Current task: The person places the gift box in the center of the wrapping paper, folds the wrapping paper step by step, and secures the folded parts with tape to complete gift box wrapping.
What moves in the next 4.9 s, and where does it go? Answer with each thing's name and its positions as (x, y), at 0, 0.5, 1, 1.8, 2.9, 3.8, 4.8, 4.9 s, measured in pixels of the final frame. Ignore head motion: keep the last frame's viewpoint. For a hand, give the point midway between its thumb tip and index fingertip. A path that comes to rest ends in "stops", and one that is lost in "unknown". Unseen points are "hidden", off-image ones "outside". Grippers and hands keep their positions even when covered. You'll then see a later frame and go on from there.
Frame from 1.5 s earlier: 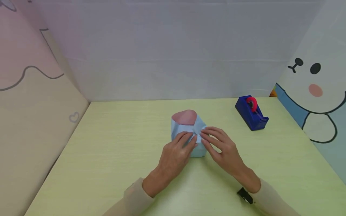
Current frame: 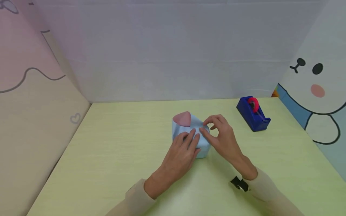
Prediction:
left hand: (198, 142) (198, 142) (198, 140) (188, 138) (177, 130) (186, 133) (189, 132) (190, 132)

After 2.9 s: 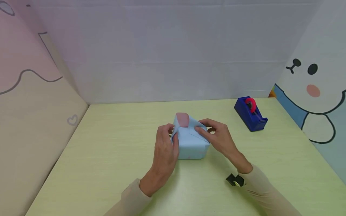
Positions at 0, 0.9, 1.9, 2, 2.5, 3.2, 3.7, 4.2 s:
left hand: (175, 131) (183, 134) (187, 132) (187, 133) (189, 134) (186, 131) (182, 125) (184, 126)

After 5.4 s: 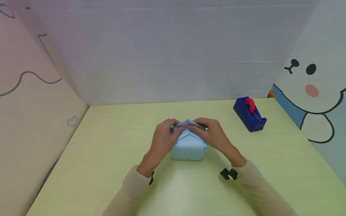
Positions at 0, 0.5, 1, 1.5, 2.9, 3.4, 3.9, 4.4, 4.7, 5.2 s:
left hand: (183, 127) (182, 128) (182, 128) (181, 127) (178, 128) (180, 129) (180, 130) (178, 131) (179, 132) (184, 140)
right hand: (189, 127) (185, 124) (185, 119) (187, 128) (194, 128) (193, 127) (195, 128) (195, 129) (194, 131) (196, 133)

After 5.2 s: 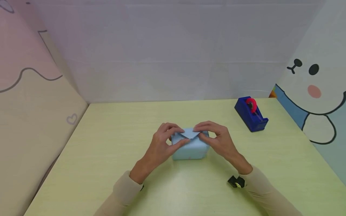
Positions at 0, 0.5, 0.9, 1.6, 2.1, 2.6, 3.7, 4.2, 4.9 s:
left hand: (185, 139) (185, 143) (185, 144) (189, 145) stops
right hand: (197, 133) (196, 136) (195, 141) (195, 144) (195, 145) (210, 139) (241, 121) (255, 118) (261, 117)

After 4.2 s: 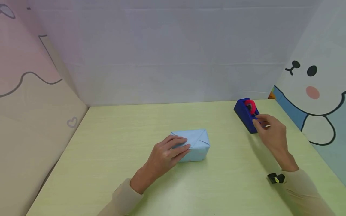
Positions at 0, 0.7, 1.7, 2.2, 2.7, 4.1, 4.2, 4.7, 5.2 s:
strip of clear tape: (256, 117) (259, 118) (259, 119) (261, 121) (261, 124) (261, 124) (261, 125) (258, 132) (253, 128)
right hand: (254, 119) (260, 119) (259, 119) (261, 121) (261, 124) (259, 126) (258, 126) (258, 130) (252, 130)

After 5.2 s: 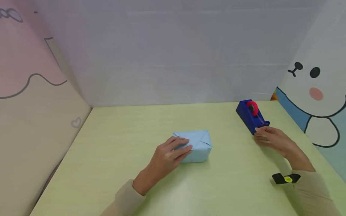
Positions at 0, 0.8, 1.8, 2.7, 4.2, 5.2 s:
strip of clear tape: (256, 130) (241, 132) (216, 137) (191, 147) (191, 151) (192, 153)
right hand: (254, 132) (241, 132) (215, 137) (191, 147) (192, 153) (191, 155)

